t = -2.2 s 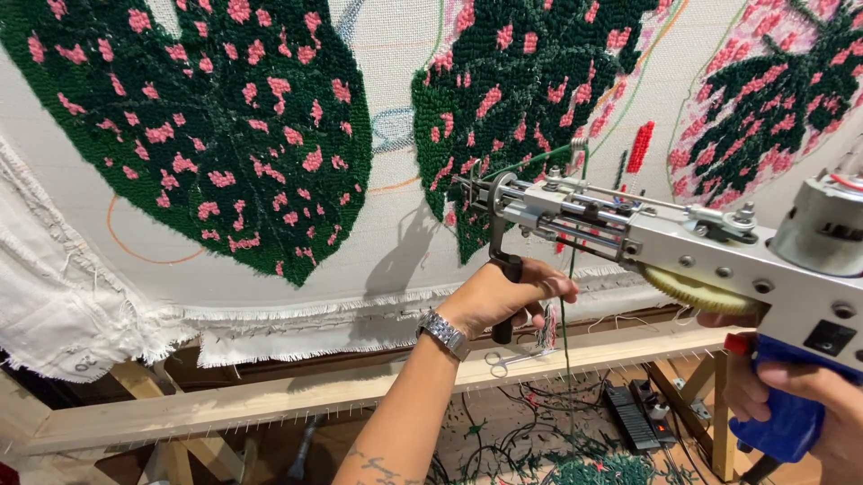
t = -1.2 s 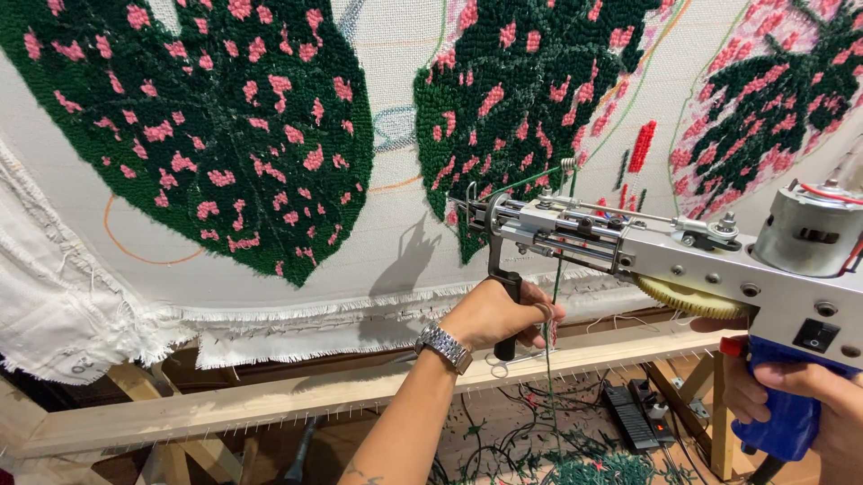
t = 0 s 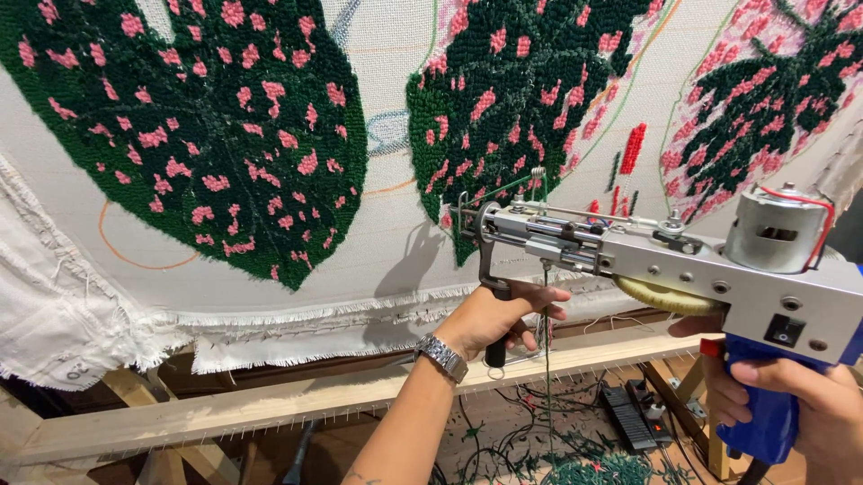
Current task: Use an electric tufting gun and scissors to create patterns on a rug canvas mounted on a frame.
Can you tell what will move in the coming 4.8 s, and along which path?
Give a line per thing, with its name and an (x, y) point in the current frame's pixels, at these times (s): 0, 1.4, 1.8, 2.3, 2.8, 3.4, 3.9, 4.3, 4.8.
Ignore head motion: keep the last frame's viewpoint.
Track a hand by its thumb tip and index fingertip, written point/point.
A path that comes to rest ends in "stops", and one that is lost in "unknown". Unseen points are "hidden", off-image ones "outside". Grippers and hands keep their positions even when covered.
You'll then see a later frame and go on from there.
silver and blue electric tufting gun: (672, 272) (610, 271) (597, 264) (610, 255) (653, 264) (690, 261) (687, 264) stops
green yarn strand: (546, 310) (512, 294) (509, 292) (521, 272) (541, 291) (549, 297) (539, 302) (538, 302) (545, 305)
left hand: (544, 295)/(561, 297) (515, 268)/(523, 279) (506, 262)/(516, 272) (513, 250)/(521, 252) (527, 267)/(532, 245) (552, 280)/(564, 281) (542, 283)/(565, 279) (537, 283)/(563, 280) (539, 303)/(561, 302)
right hand: (745, 369)/(693, 336) (639, 353)/(626, 335) (625, 344)/(606, 332) (648, 341)/(627, 321) (701, 365)/(683, 336) (762, 376)/(714, 333) (755, 368)/(701, 327) (759, 366)/(702, 338) (760, 367)/(699, 328)

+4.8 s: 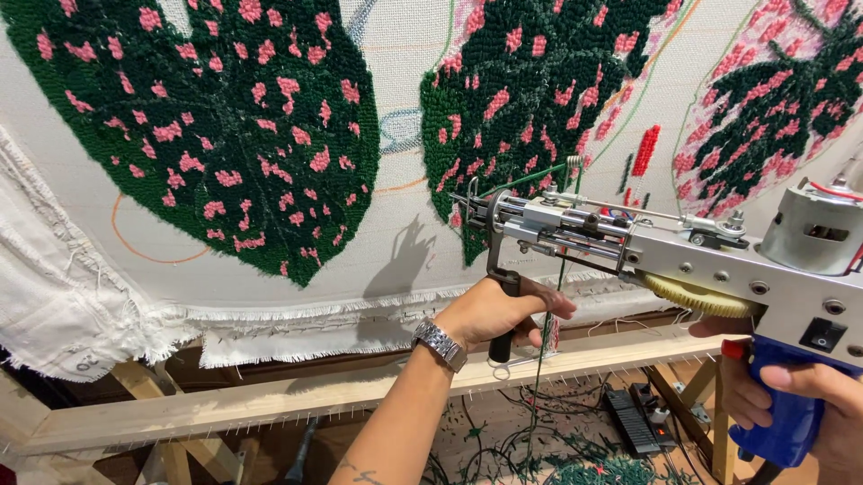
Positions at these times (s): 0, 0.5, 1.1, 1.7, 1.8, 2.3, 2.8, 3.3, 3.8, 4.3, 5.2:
silver and blue electric tufting gun: (703, 271) (707, 273) (707, 269) (671, 270) (667, 268) (633, 268) (611, 265) (623, 257) (687, 268) (712, 266) (664, 265)
green yarn strand: (553, 304) (557, 305) (555, 303) (539, 305) (538, 305) (524, 295) (512, 288) (532, 269) (565, 291) (573, 295) (541, 299)
left hand: (547, 303)/(569, 303) (556, 296)/(571, 295) (560, 287)/(577, 285) (545, 275)/(560, 293) (544, 273)/(559, 291) (531, 257)/(543, 275) (517, 250)/(528, 259) (518, 238)/(530, 243) (555, 266)/(569, 257) (569, 281)/(581, 285) (544, 284)/(550, 288)
right hand: (771, 372)/(708, 331) (776, 378)/(714, 340) (776, 373)/(709, 330) (727, 367)/(703, 352) (722, 363)/(693, 342) (666, 355)/(657, 342) (639, 349)/(622, 333) (653, 345)/(637, 322) (751, 384)/(712, 337) (786, 389)/(728, 336) (715, 362)/(696, 340)

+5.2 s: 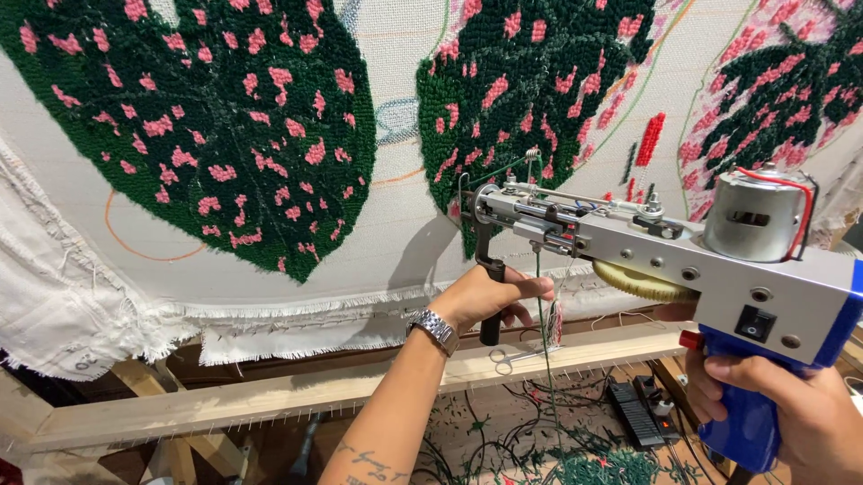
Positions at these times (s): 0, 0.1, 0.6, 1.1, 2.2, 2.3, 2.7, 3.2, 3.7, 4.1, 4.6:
silver and blue electric tufting gun: (666, 264) (654, 262) (609, 265) (625, 257) (719, 266) (713, 266) (716, 269) (757, 263) (771, 267) (762, 269) (774, 259)
green yarn strand: (539, 299) (538, 297) (522, 286) (533, 272) (615, 290) (620, 293) (603, 298) (615, 306) (618, 300) (612, 308) (644, 296)
left hand: (542, 284)/(549, 288) (541, 279)/(546, 287) (528, 253)/(533, 258) (531, 249)/(536, 244) (582, 274)/(582, 255) (580, 275)/(587, 249) (590, 281)/(607, 262) (617, 302)/(621, 305) (622, 304)/(634, 307) (614, 291)/(637, 297) (468, 193)/(489, 180)
right hand: (720, 365)/(700, 342) (709, 363)/(695, 341) (648, 356)/(635, 328) (662, 349)/(647, 320) (791, 386)/(746, 330) (791, 386)/(746, 332) (796, 383)/(748, 327) (839, 373)/(762, 325) (836, 335)/(773, 320) (832, 363)/(752, 333) (862, 349)/(783, 335)

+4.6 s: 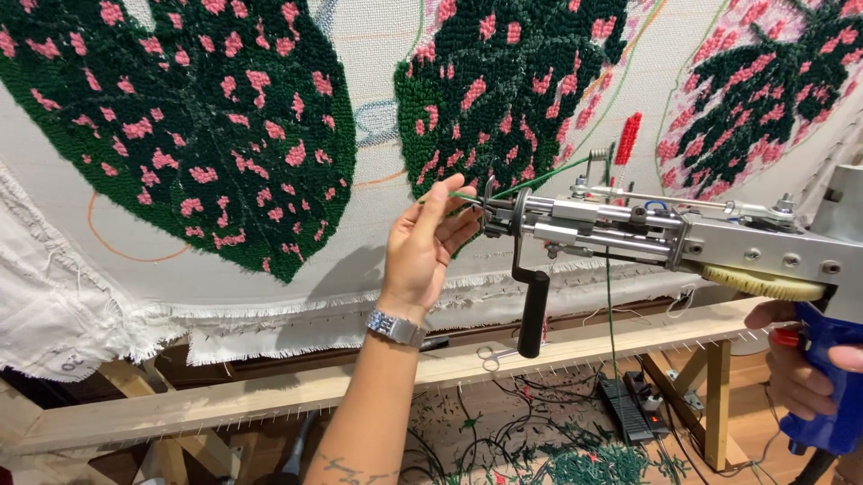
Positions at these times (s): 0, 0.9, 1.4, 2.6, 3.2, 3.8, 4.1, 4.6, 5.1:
silver and blue electric tufting gun: (742, 252) (727, 269) (721, 277) (719, 279) (719, 281) (720, 280) (717, 279) (713, 276) (713, 267)
green yarn strand: (608, 290) (593, 311) (597, 316) (578, 318) (581, 322) (589, 320) (587, 319) stops
left hand: (437, 192)/(460, 179) (427, 214)/(446, 210) (474, 255)/(492, 247) (578, 319)/(586, 319) (572, 326)/(592, 321) (576, 323)/(596, 304) (589, 314)/(598, 303) (572, 314)/(594, 309) (576, 320)/(594, 316)

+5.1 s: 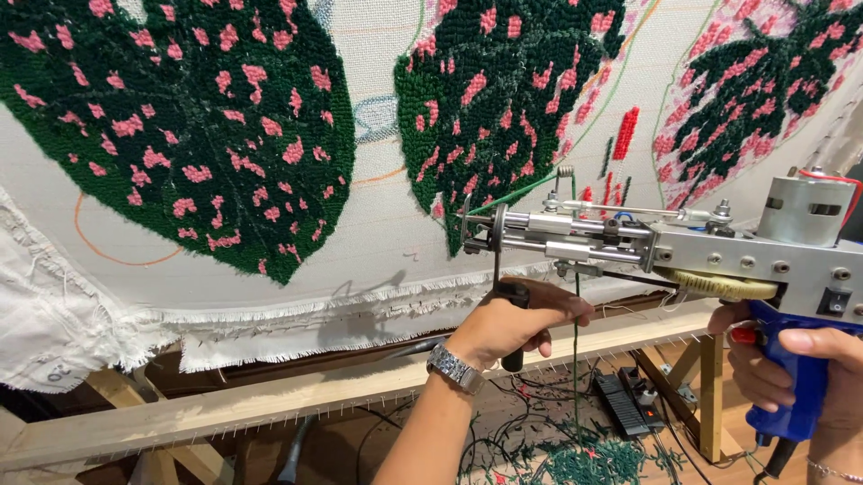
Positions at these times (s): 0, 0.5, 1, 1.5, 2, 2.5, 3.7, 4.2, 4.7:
silver and blue electric tufting gun: (701, 257) (692, 260) (649, 260) (637, 257) (590, 254) (593, 251) (669, 256) (646, 251) (630, 250)
green yarn strand: (577, 307) (567, 310) (530, 298) (527, 296) (524, 281) (523, 274) (533, 294) (520, 293) (515, 290)
left hand: (570, 312)/(587, 309) (558, 319)/(573, 316) (530, 260)/(528, 282) (524, 255)/(519, 281) (497, 240)/(501, 252) (498, 237)/(500, 246) (538, 295)/(544, 301) (537, 297)/(529, 306) (534, 288)/(530, 298)
right hand: (793, 334)/(717, 326) (786, 339)/(717, 330) (702, 343)/(686, 338) (684, 337)/(673, 335) (614, 331)/(603, 313) (618, 330)/(609, 316) (733, 344)/(689, 307) (705, 334)/(678, 317) (686, 331)/(668, 316)

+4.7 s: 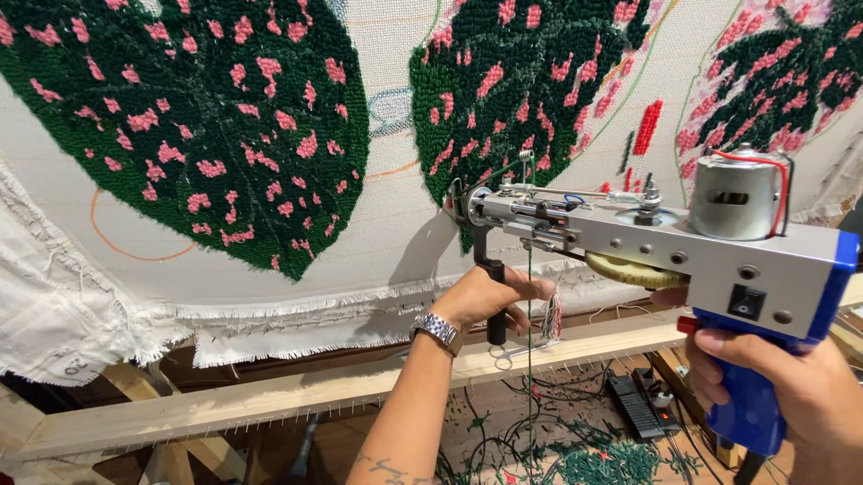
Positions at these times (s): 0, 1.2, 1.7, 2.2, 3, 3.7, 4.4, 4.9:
silver and blue electric tufting gun: (650, 251) (642, 249) (697, 257) (726, 251) (722, 255) (709, 249) (672, 249) (639, 248)
green yarn strand: (530, 290) (551, 279) (553, 295) (558, 293) (560, 297) (565, 300) (543, 293) (531, 289)
left hand: (550, 289)/(546, 298) (535, 255)/(537, 240) (562, 265)/(579, 265) (564, 295)/(570, 303) (560, 311)/(565, 321) (564, 287)/(583, 290) (545, 262)/(559, 279) (530, 248)/(545, 259)
right hand: (708, 335)/(690, 319) (682, 340)/(668, 321) (766, 353)/(719, 321) (841, 344)/(769, 306) (811, 354)/(729, 318) (800, 338)/(725, 314) (731, 332)/(701, 318) (682, 333)/(662, 320)

